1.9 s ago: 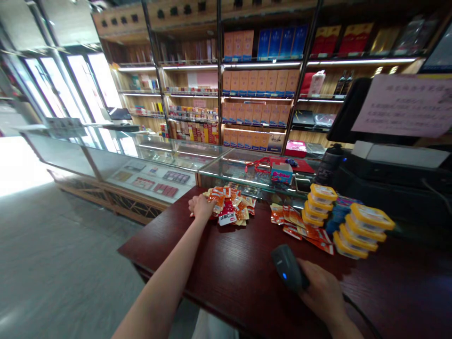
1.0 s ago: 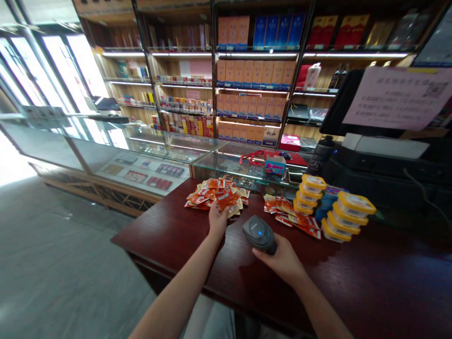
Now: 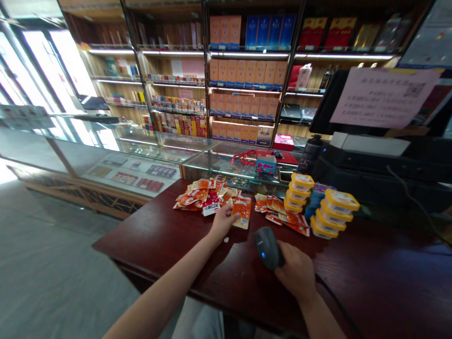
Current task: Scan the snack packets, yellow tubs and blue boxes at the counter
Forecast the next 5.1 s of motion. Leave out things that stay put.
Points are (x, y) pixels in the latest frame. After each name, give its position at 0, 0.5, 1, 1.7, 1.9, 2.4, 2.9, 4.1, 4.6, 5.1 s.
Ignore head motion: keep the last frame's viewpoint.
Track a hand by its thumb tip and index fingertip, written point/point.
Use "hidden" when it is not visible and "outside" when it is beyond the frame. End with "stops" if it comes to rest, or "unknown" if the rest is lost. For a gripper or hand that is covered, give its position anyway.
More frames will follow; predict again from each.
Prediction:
gray handheld barcode scanner: (268, 248) (270, 248) (270, 249) (270, 250) (270, 250) (264, 246) (254, 227) (270, 255) (274, 253) (275, 255)
orange snack packet: (241, 212) (253, 217) (264, 223) stops
orange snack packet: hidden hidden hidden (200, 186) (201, 183) (219, 198) (223, 205) (242, 211) (264, 197) (260, 199)
right hand: (279, 258)/(273, 246) (280, 257)/(276, 245) (280, 258)/(275, 247) (278, 259)/(274, 248) (277, 258)/(274, 249) (269, 256)/(265, 245) (250, 240)/(251, 228) (281, 263)/(276, 252) (281, 260)/(278, 248) (282, 262)/(279, 252)

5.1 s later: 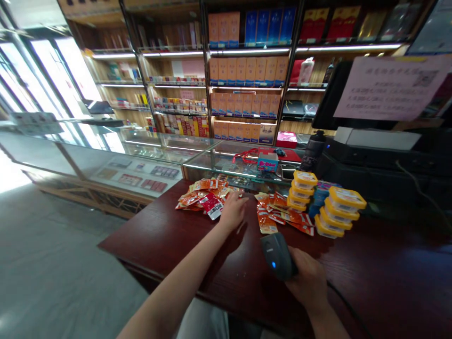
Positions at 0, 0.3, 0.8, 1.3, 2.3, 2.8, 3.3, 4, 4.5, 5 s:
gray handheld barcode scanner: (278, 255) (278, 255) (276, 255) (247, 229) (269, 244) (269, 250) stops
red and white snack packet: (213, 205) (213, 203) (217, 208) (219, 206) (219, 202) (255, 202) (266, 204) stops
orange snack packet: hidden hidden hidden hidden hidden hidden hidden hidden (209, 187) (217, 199)
left hand: (244, 205)/(250, 199) (218, 205)/(207, 194) (220, 207)/(214, 197) (222, 209)/(213, 200) (220, 205)/(215, 204) (257, 201)/(254, 201) (267, 206)/(267, 205) (216, 190)/(219, 185) (207, 185)/(210, 186) (220, 205)/(218, 205)
right hand: (285, 263)/(282, 252) (286, 263)/(282, 252) (283, 264)/(278, 251) (240, 244)/(244, 240) (277, 255)/(274, 244) (280, 258)/(274, 247) (278, 259)/(272, 246) (278, 260)/(273, 250) (279, 259)/(273, 249) (275, 258)/(270, 248)

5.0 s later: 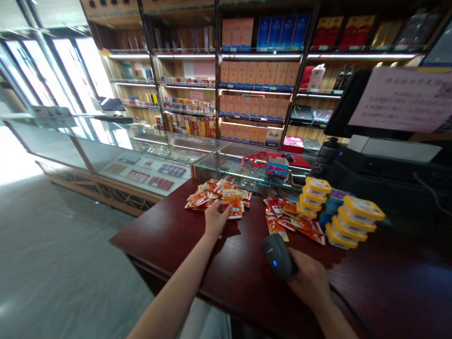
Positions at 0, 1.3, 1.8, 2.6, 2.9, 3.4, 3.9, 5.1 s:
gray handheld barcode scanner: (279, 255) (270, 246) (282, 250) (280, 250) (280, 251) (281, 252) (280, 251) (257, 234)
orange snack packet: (230, 200) (230, 201) (260, 205) (273, 204) (275, 205) (276, 203) (276, 203) hidden
orange snack packet: hidden hidden hidden hidden hidden hidden (233, 190) (229, 205)
left hand: (231, 206)/(228, 206) (234, 210)/(229, 206) (258, 206)/(253, 204) (278, 212)/(274, 201) (278, 220)/(273, 198) (231, 194)/(236, 188) (229, 195)/(237, 187) (237, 213)/(230, 201)
right hand: (287, 264)/(282, 253) (277, 259)/(275, 250) (292, 259)/(287, 247) (291, 261)/(285, 248) (291, 262)/(285, 249) (290, 262)/(285, 249) (290, 261)/(284, 249) (253, 249)/(253, 244)

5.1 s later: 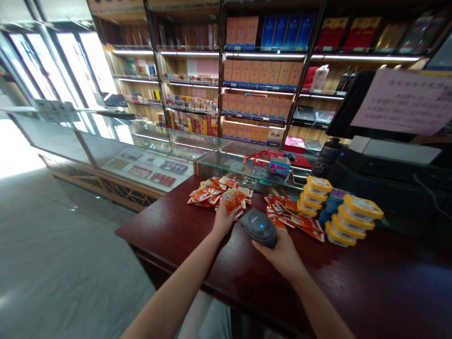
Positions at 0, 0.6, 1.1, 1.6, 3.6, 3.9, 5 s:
gray handheld barcode scanner: (259, 228) (265, 238) (283, 244) (281, 245) (256, 225) (256, 224) (280, 244)
orange snack packet: (232, 200) (235, 200) (258, 205) (266, 199) (266, 203) (266, 203) hidden
orange snack packet: hidden hidden hidden hidden (228, 196) (229, 196) (273, 195)
left hand: (239, 209)/(232, 197) (241, 209)/(236, 201) (258, 210)/(256, 208) (267, 203)/(265, 203) (234, 204)/(227, 198) (234, 205)/(227, 198) (277, 196)/(274, 198)
right hand: (255, 242)/(254, 237) (272, 252)/(270, 244) (292, 255)/(287, 244) (293, 258)/(286, 245) (252, 239)/(251, 229) (251, 237)/(251, 231) (290, 256)/(286, 244)

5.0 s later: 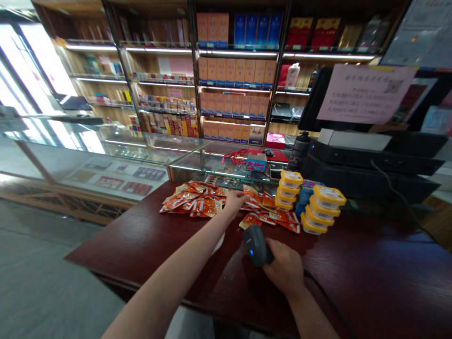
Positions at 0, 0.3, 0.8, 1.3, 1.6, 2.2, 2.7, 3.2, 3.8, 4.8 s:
gray handheld barcode scanner: (256, 246) (257, 246) (257, 246) (256, 248) (256, 247) (258, 247) (239, 231) (236, 231) (267, 246) (268, 246)
orange snack packet: hidden hidden hidden (211, 182) (215, 183) (209, 209) (215, 205) (216, 205) (227, 209) (254, 221)
left hand: (253, 196)/(250, 198) (253, 202)/(256, 199) (220, 195)/(224, 194) (218, 191)/(221, 194) (208, 185)/(210, 184) (219, 205)/(217, 205) (223, 211)/(222, 206) (223, 213)/(222, 207) (231, 214)/(228, 206) (253, 230)/(249, 219)
right hand: (267, 256)/(262, 244) (267, 257)/(262, 244) (269, 258)/(262, 246) (268, 257)/(261, 246) (268, 257)/(262, 246) (267, 257)/(262, 247) (235, 247)/(234, 232) (233, 246)/(233, 237) (274, 255)/(271, 243) (274, 254)/(272, 242)

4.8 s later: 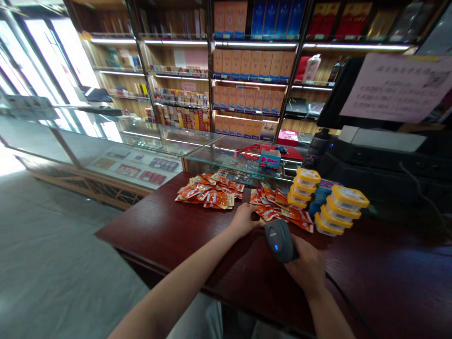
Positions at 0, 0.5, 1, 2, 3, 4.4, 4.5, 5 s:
gray handheld barcode scanner: (280, 240) (278, 241) (275, 241) (242, 225) (240, 224) (268, 243) stops
orange snack packet: hidden (222, 199) (217, 197) (217, 198) (218, 196) (267, 190) stops
left hand: (264, 224)/(261, 213) (218, 200)/(223, 193) (215, 193)/(212, 195) (221, 204)/(215, 198) (222, 205)/(217, 200) (268, 191)/(268, 195) (267, 195)/(268, 200) (236, 189)/(239, 186)
right hand: (287, 248)/(285, 236) (284, 248)/(282, 238) (282, 251)/(279, 238) (236, 240)/(234, 228) (233, 238)/(233, 235) (277, 250)/(273, 240) stops

